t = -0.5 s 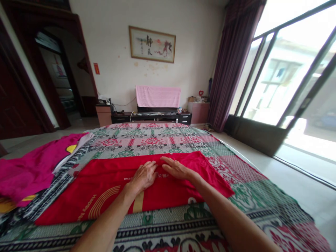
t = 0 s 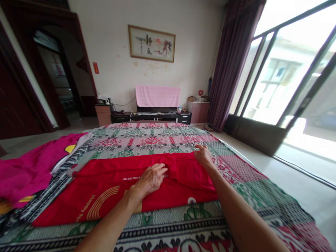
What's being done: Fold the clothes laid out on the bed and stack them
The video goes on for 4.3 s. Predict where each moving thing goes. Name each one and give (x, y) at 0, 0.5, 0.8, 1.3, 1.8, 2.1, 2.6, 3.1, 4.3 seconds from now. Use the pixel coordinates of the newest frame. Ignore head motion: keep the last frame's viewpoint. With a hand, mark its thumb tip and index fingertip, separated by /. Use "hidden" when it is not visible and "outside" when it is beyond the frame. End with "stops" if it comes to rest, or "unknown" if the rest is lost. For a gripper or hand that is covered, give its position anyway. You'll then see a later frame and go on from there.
right hand: (198, 151)/(197, 147) (197, 153)/(198, 150) (198, 152)/(199, 149) (197, 151)/(195, 149) (191, 152)/(189, 153) (189, 150)/(187, 150) (179, 156)/(177, 151) (179, 161)/(176, 154) (200, 152)/(198, 148)

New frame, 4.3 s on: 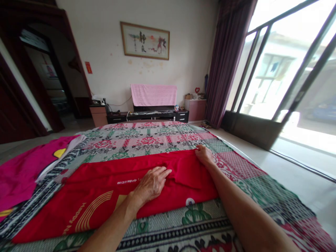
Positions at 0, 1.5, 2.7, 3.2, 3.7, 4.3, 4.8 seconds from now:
red T-shirt with gold print: (136, 187) (139, 185) (137, 186) (146, 181) (148, 184) (152, 182) (138, 184)
left hand: (164, 179)/(171, 172) (171, 178)/(170, 173) (159, 186)/(163, 184) (156, 197)/(155, 182) (67, 194)/(72, 188) (53, 203)/(49, 203) (52, 202)/(51, 202)
right hand: (198, 150)/(196, 147) (193, 170)/(189, 174) (190, 181)/(184, 185) (179, 190)/(175, 177) (173, 179)/(168, 172) (81, 174)/(76, 175) unknown

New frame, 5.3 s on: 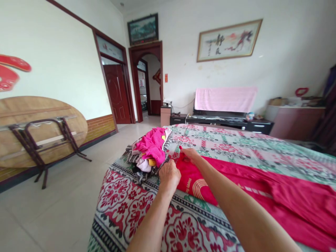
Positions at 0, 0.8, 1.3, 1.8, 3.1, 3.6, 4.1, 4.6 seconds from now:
red T-shirt with gold print: (251, 192) (281, 202) (278, 200) (281, 203) (284, 203) (283, 202) (288, 203) (293, 208)
left hand: (175, 169)/(174, 166) (211, 186)/(215, 179) (228, 192)/(230, 185) (199, 175)/(201, 174) (225, 189)/(224, 191) (203, 185)/(196, 189) (206, 187)/(202, 183) (223, 202)/(222, 202)
right hand: (179, 151)/(180, 154) (213, 160)/(214, 160) (219, 160)/(218, 159) (220, 166)/(221, 162) (225, 167)/(219, 161) (219, 171)/(215, 166) (225, 177)/(218, 174) (237, 192)/(227, 188)

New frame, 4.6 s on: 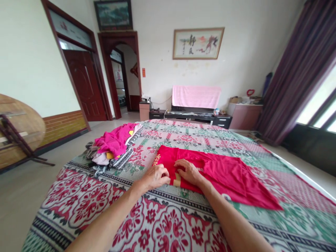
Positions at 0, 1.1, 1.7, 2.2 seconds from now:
left hand: (168, 180)/(168, 179) (165, 178)/(167, 180) (153, 173)/(154, 175) (150, 179)/(151, 176)
right hand: (181, 170)/(174, 168) (178, 171)/(172, 170) (172, 172)/(170, 169) (173, 177)/(169, 170)

